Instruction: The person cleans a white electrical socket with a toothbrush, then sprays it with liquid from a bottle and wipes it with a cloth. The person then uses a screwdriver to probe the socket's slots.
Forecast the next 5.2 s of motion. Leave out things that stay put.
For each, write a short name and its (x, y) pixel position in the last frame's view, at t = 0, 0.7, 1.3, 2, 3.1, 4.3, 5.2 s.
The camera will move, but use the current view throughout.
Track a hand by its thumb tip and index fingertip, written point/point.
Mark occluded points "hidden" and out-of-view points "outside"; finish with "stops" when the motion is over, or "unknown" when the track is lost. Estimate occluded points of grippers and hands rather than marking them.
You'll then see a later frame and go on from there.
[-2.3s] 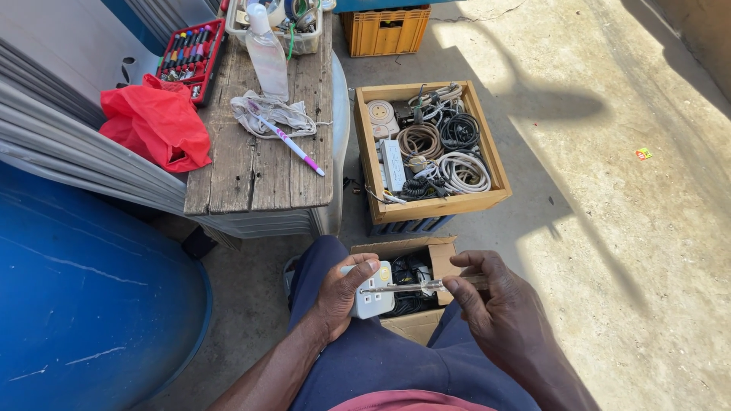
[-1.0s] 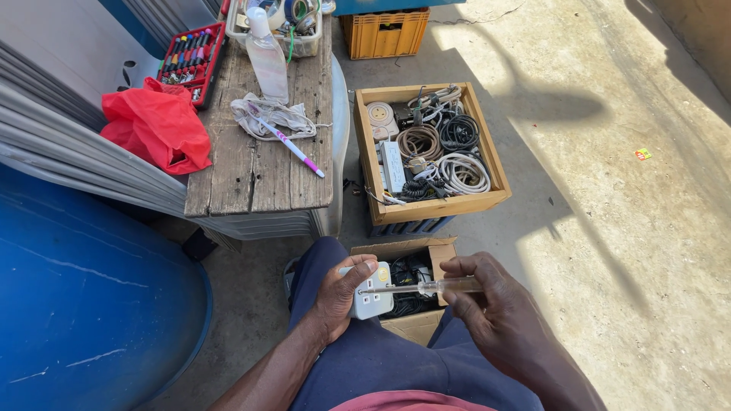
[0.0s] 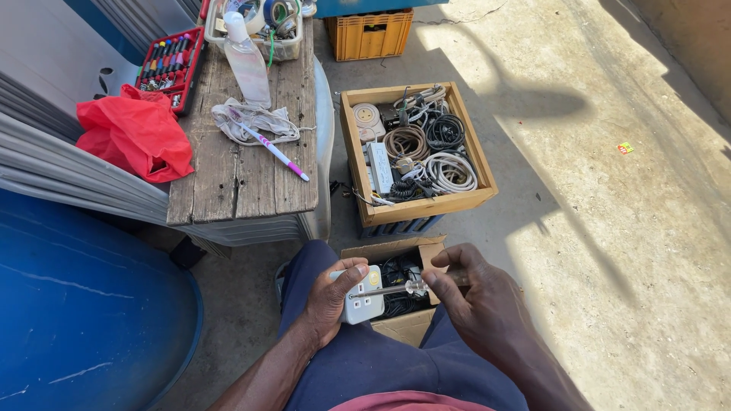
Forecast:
clear-handled screwdriver: (411, 288) (410, 297) (410, 291) (404, 281) (438, 282) (436, 277) (435, 273)
right hand: (428, 280)/(434, 268) (424, 294)/(429, 264) (424, 284)/(433, 272) (417, 281)/(426, 273) (462, 286)/(466, 279) (446, 263)/(456, 248) (450, 266)/(453, 240)

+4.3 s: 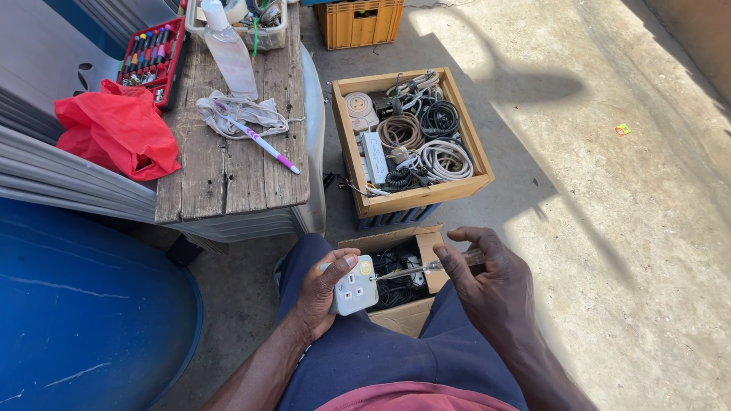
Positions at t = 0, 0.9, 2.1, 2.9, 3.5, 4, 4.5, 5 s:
right hand: (441, 253)/(451, 237) (445, 256)/(448, 230) (444, 251)/(456, 233) (447, 271)/(450, 238) (451, 273)/(456, 245) (455, 261)/(460, 245) (454, 276)/(448, 249) (453, 261)/(459, 251)

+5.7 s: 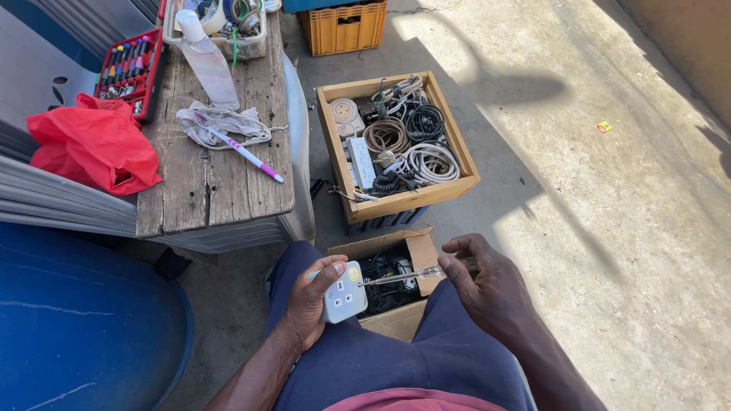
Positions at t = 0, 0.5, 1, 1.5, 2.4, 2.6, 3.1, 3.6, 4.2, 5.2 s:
right hand: (440, 261)/(442, 250) (436, 268)/(436, 249) (444, 257)/(448, 234) (438, 266)/(444, 243) (437, 267)/(448, 246) (437, 267)/(448, 251) (435, 272)/(434, 253) (440, 265)/(443, 241) (440, 269)/(441, 251) (440, 269)/(441, 257)

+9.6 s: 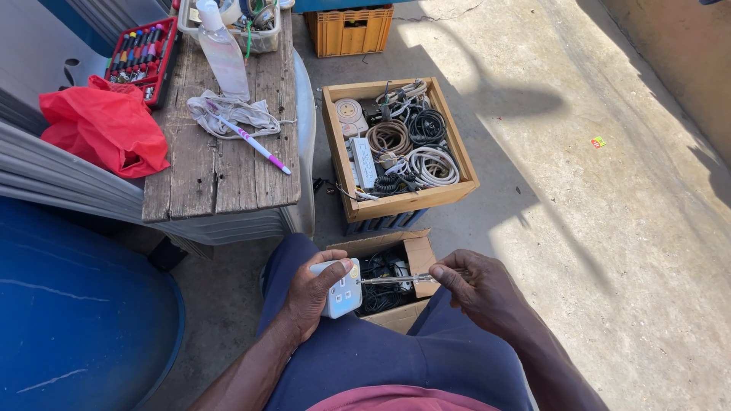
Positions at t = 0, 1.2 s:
right hand: (433, 269)/(436, 279) (432, 275)/(428, 265)

